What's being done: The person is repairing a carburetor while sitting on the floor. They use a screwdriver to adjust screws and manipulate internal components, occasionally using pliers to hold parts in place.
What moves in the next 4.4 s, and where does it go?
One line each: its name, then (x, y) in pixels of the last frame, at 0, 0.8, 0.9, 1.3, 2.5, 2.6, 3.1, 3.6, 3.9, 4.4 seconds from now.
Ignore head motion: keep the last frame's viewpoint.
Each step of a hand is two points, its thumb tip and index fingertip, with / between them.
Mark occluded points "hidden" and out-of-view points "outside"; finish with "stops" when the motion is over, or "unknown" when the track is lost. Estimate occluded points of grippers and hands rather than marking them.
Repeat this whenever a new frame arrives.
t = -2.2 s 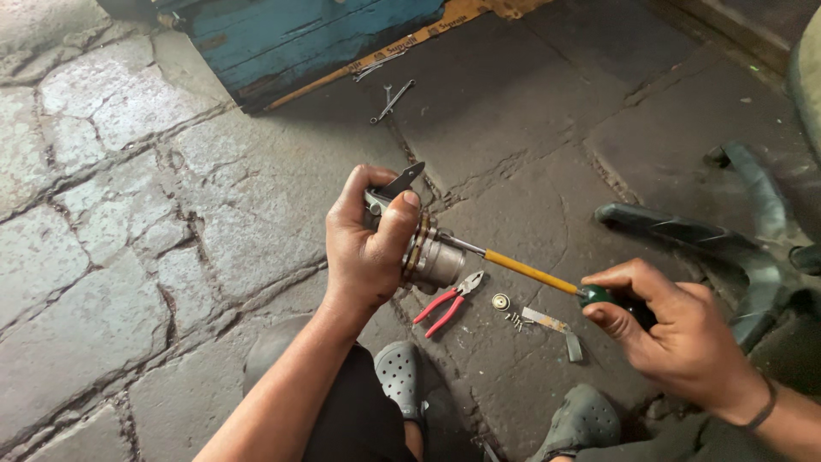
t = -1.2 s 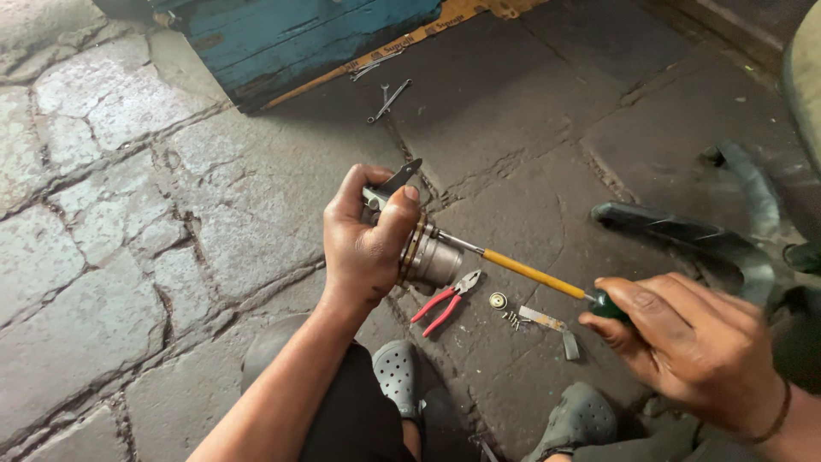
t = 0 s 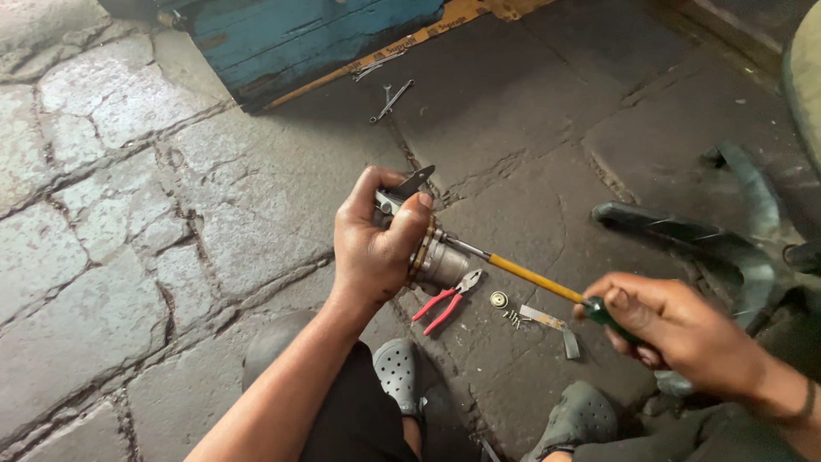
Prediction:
silver metal carburetor: (428, 254) (422, 250) (416, 248) (398, 255) (424, 250) (422, 251) (426, 249) (423, 222) (454, 223) (492, 229)
yellow screwdriver with green handle: (554, 287) (549, 282) (553, 275) (532, 284) (557, 270) (553, 272) (545, 275) (578, 221) (556, 183) (535, 168)
left hand: (424, 197)/(411, 193) (415, 193)/(403, 192) (410, 190)/(401, 191) (395, 193)/(391, 194) (415, 190)/(406, 193) (417, 193)/(408, 195) (417, 186)/(416, 194) (403, 178)/(420, 193) (445, 192)/(459, 200) (469, 223)/(487, 223)
right hand: (601, 308)/(595, 310) (584, 327)/(598, 299) (581, 314)/(607, 285) (575, 309)/(575, 303) (576, 301)/(579, 276) (578, 302)/(582, 278) (578, 292)/(559, 291) (588, 272)/(575, 256) (535, 269)/(550, 221) (518, 262)/(538, 208)

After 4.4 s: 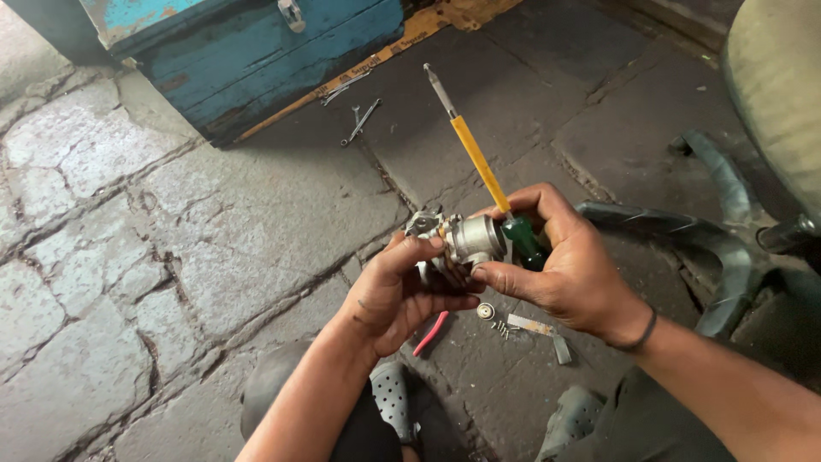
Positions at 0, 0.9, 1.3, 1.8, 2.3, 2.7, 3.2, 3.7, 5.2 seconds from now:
silver metal carburetor: (455, 243) (451, 245) (444, 239) (441, 237) (446, 237) (446, 235) (421, 215) (417, 208) (422, 218)
yellow screwdriver with green handle: (489, 180) (479, 187) (485, 180) (485, 174) (481, 175) (481, 175) (498, 325) (503, 397) (503, 397)
left hand: (431, 239)/(451, 236) (438, 236)/(451, 232) (423, 228)/(446, 230) (425, 229)/(435, 229) (424, 221)/(448, 228) (433, 226)/(443, 222) (405, 214)/(416, 207) (409, 213)/(408, 199) (415, 217)/(414, 208)
right hand: (482, 274)/(498, 217) (473, 279)/(488, 219) (489, 256)/(494, 217) (479, 265)/(487, 209) (472, 265)/(486, 211) (473, 257)/(486, 206) (519, 340)/(522, 327) (508, 357)/(516, 351) (532, 295)/(526, 297)

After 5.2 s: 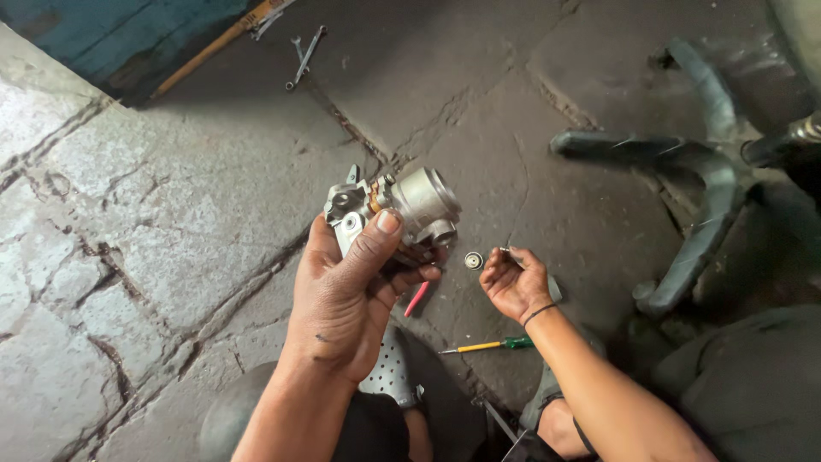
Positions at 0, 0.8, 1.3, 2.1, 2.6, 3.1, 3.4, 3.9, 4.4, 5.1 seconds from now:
silver metal carburetor: (393, 214) (370, 249) (377, 237) (451, 251) (454, 254) (448, 250) (448, 247) (456, 253) stops
small steel screw: (504, 250) (470, 268) (479, 265) (519, 252) (489, 249) (483, 247) (481, 249) (490, 254) (489, 263) (487, 266)
left hand: (385, 219)/(380, 198) (365, 247)/(378, 225) (367, 243)/(371, 216) (462, 281)/(420, 214) (470, 285)/(416, 208) (473, 287)/(413, 207) (476, 287)/(410, 204) (480, 289)/(419, 207) stops
right hand: (513, 249)/(507, 253) (483, 257)/(475, 274) (487, 240)/(485, 244) (524, 264)/(531, 233) (507, 264)/(497, 240) (509, 249)/(501, 235) (501, 260)/(489, 239) (507, 265)/(499, 247) (504, 279)/(503, 256) (502, 282)/(505, 259)

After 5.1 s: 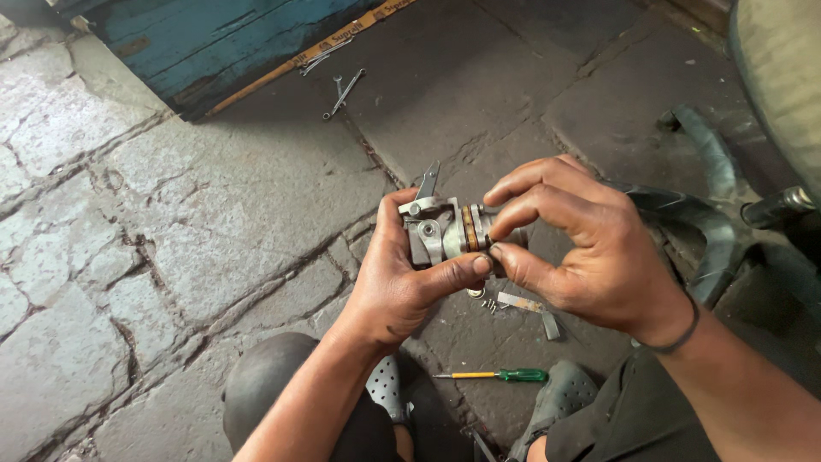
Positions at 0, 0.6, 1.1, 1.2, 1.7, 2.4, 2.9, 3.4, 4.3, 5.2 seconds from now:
silver metal carburetor: (463, 232) (466, 233) (467, 234) (468, 234) (465, 236) (465, 233) (465, 233) (464, 233) (464, 237) (398, 203)
left hand: (480, 260)/(436, 198) (479, 259)/(438, 201) (483, 261)/(442, 203) (483, 263)/(444, 204) (484, 265)/(441, 205) (481, 261)/(441, 207) (481, 260)/(440, 208) (481, 259)/(442, 205) (481, 261)/(442, 212) (396, 190)/(404, 191)
right hand: (500, 256)/(504, 234) (503, 258)/(506, 234) (497, 250)/(503, 231) (500, 250)/(505, 232) (493, 250)/(501, 230) (490, 252)/(501, 229) (489, 250)/(501, 230) (493, 249)/(502, 228) (483, 257)/(501, 234) (518, 296)/(524, 295)

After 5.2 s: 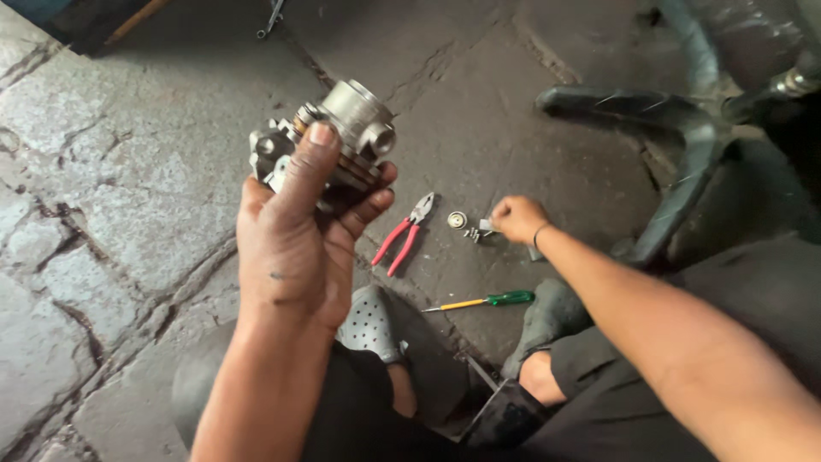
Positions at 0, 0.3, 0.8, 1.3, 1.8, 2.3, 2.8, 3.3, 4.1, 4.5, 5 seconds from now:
silver metal carburetor: (328, 148) (340, 132) (351, 131) (350, 113) (325, 112) (394, 114) (390, 105) stops
small steel screw: hidden hidden hidden hidden (467, 126) (452, 109) (439, 122) (438, 122) (432, 127) (430, 129) (415, 121)
left hand: (319, 131)/(336, 127) (332, 123)/(338, 123) (339, 127)/(349, 127) (319, 110)/(356, 103) (264, 117)/(343, 91) (337, 115)/(393, 109) (330, 105)/(392, 101) (321, 102)/(392, 101) (339, 105)/(386, 104) (332, 98)/(397, 103) (315, 91)/(410, 104)
right hand: (489, 220)/(495, 218) (477, 252)/(489, 236) (478, 246)/(487, 235) (470, 177)/(468, 182) (478, 143)/(486, 108) (454, 139)/(473, 99) (455, 132)/(465, 103) (453, 138)/(452, 106) (446, 136)/(455, 113) (444, 127)/(451, 114) (436, 150)/(442, 110)

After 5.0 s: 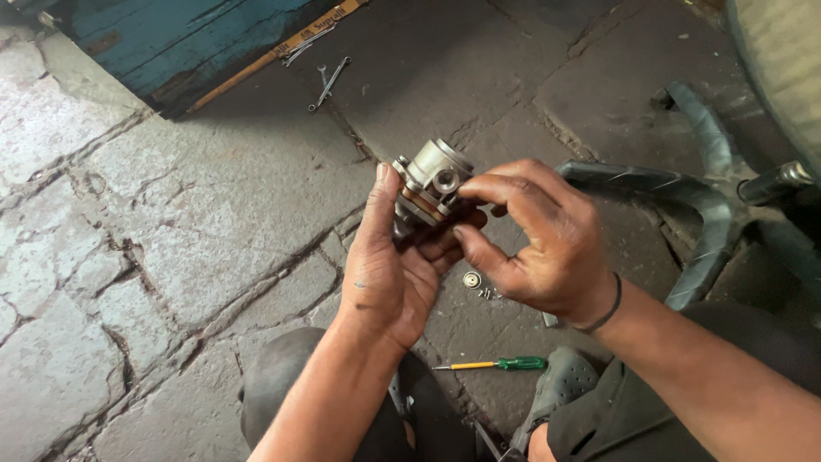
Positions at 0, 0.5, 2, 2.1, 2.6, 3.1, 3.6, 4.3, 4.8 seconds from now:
left hand: (379, 173)/(446, 185) (384, 175)/(449, 188) (395, 178)/(454, 187) (393, 179)/(451, 185) (387, 176)/(451, 187) (386, 178)/(449, 186) (386, 177)/(449, 185) (389, 178)/(444, 183) (395, 175)/(440, 188)

